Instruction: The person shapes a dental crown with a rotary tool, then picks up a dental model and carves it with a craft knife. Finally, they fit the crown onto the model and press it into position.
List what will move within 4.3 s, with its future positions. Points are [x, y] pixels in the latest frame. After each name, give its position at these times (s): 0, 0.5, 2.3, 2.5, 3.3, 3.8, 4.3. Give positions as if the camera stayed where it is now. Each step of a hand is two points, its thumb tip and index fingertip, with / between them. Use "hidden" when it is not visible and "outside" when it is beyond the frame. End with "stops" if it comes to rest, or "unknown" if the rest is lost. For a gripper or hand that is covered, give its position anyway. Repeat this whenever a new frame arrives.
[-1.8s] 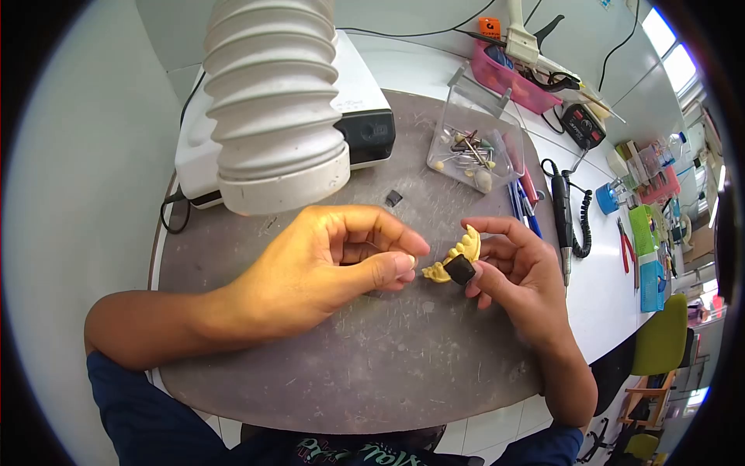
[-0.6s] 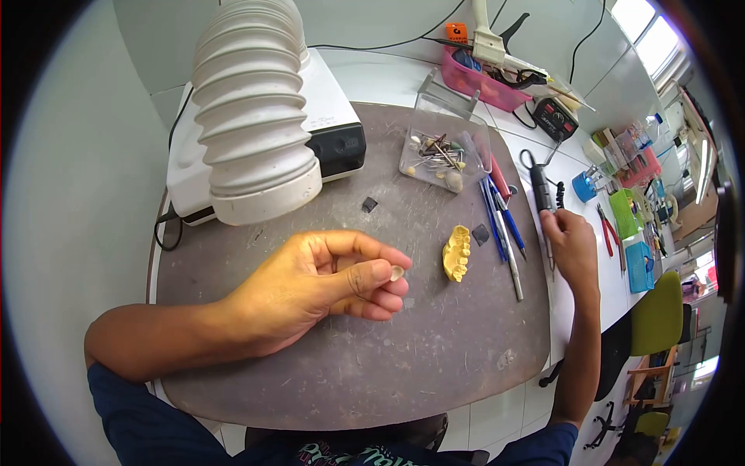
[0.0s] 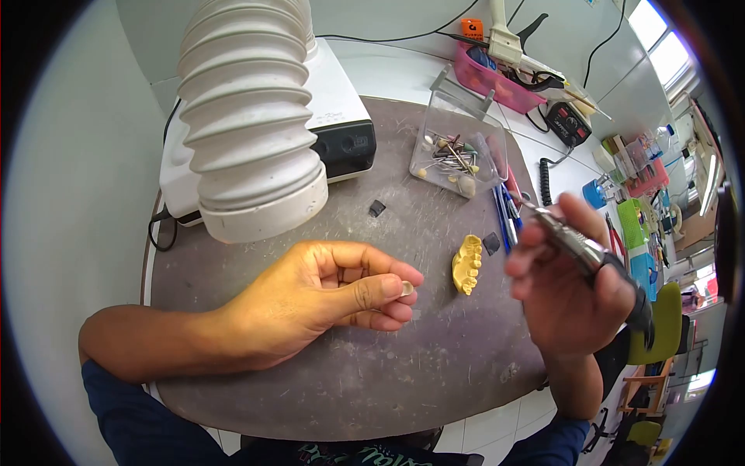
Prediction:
black and silver rotary tool: [588, 254] [504, 366] [496, 368] [497, 368] [494, 370] [506, 359] [502, 363]
right hand: [615, 251]/[558, 197] [431, 335]/[461, 310] [423, 340]/[447, 316] [423, 341]/[447, 317] [421, 341]/[443, 315] [443, 335]/[462, 303] [430, 340]/[451, 311]

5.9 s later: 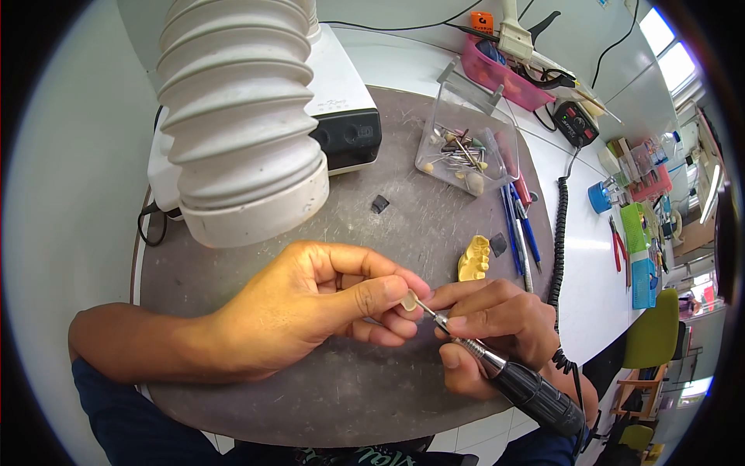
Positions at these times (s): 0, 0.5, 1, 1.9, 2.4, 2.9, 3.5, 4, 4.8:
right hand: [432, 348]/[455, 320] [431, 348]/[456, 322] [442, 352]/[465, 319] [437, 352]/[460, 319] [431, 350]/[456, 320] [427, 351]/[453, 323] [439, 351]/[466, 324] [448, 347]/[465, 318] [440, 349]/[457, 321]

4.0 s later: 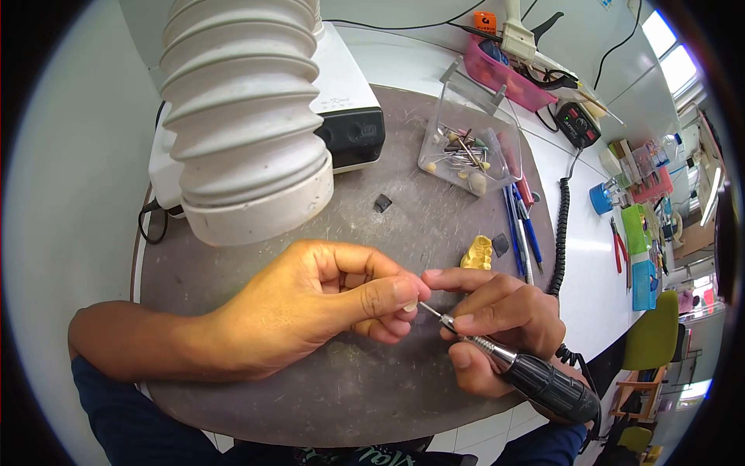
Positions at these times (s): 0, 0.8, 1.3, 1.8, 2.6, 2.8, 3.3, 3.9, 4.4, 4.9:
right hand: [450, 347]/[468, 319] [442, 349]/[460, 322] [441, 347]/[460, 318] [437, 347]/[458, 322] [437, 348]/[457, 323] [439, 347]/[459, 319] [438, 347]/[460, 320] [456, 336]/[476, 308] [448, 334]/[469, 304] [442, 335]/[462, 305]

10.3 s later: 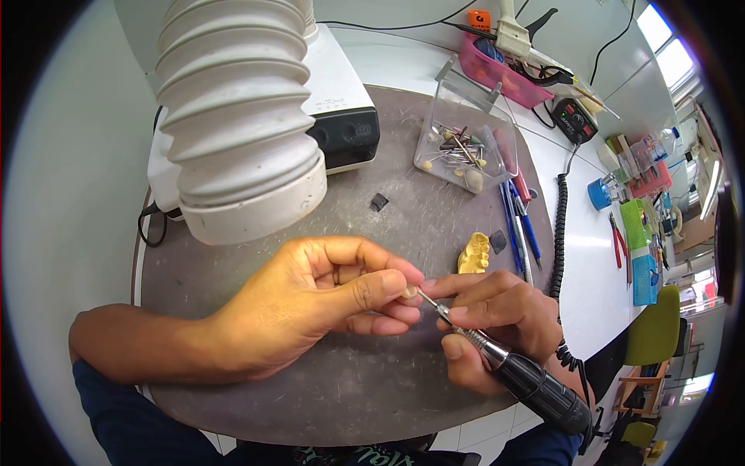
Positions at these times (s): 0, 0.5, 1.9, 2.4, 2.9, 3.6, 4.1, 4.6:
small tooth-colored dental crown: [410, 291] [409, 291] [425, 314] [416, 270] [433, 217] [438, 253] hidden hidden
yellow dental model: [474, 254] [474, 254] [474, 254] [470, 272] [463, 233] [465, 240] stops
black and silver rotary tool: [514, 368] [522, 366] [555, 219] [564, 218] stops
left hand: [394, 273]/[414, 276] [394, 274]/[412, 276] [418, 313]/[431, 301] [410, 276]/[410, 251] [422, 215]/[424, 203] [435, 244]/[425, 211] [441, 255]/[432, 216] [441, 257]/[431, 217]
right hand: [438, 339]/[459, 314] [447, 336]/[468, 309] [550, 228]/[564, 209] [451, 304]/[457, 228] [452, 257]/[449, 180] [450, 271]/[458, 197] [450, 276]/[457, 201] [448, 279]/[459, 204]

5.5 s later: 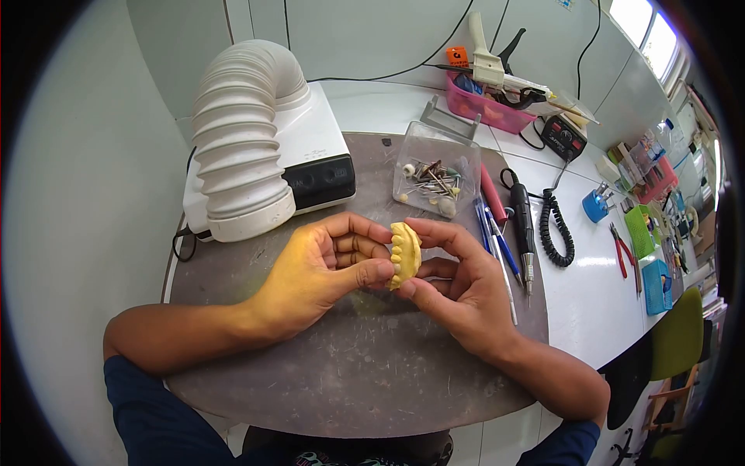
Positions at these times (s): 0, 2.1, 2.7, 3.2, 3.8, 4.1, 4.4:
yellow dental model: [405, 254] [403, 258] [403, 258] [402, 258] [401, 260] [400, 265] [398, 270]
left hand: [390, 264]/[390, 236] [389, 271]/[389, 244] [387, 267]/[389, 245] [386, 270]/[389, 244] [387, 272]/[388, 247] [387, 276]/[387, 251] [386, 280]/[384, 253]
right hand: [406, 282]/[409, 223] [404, 288]/[411, 222] [404, 289]/[412, 221] [402, 290]/[411, 222] [402, 292]/[410, 225] [402, 296]/[406, 228] [401, 298]/[405, 230]

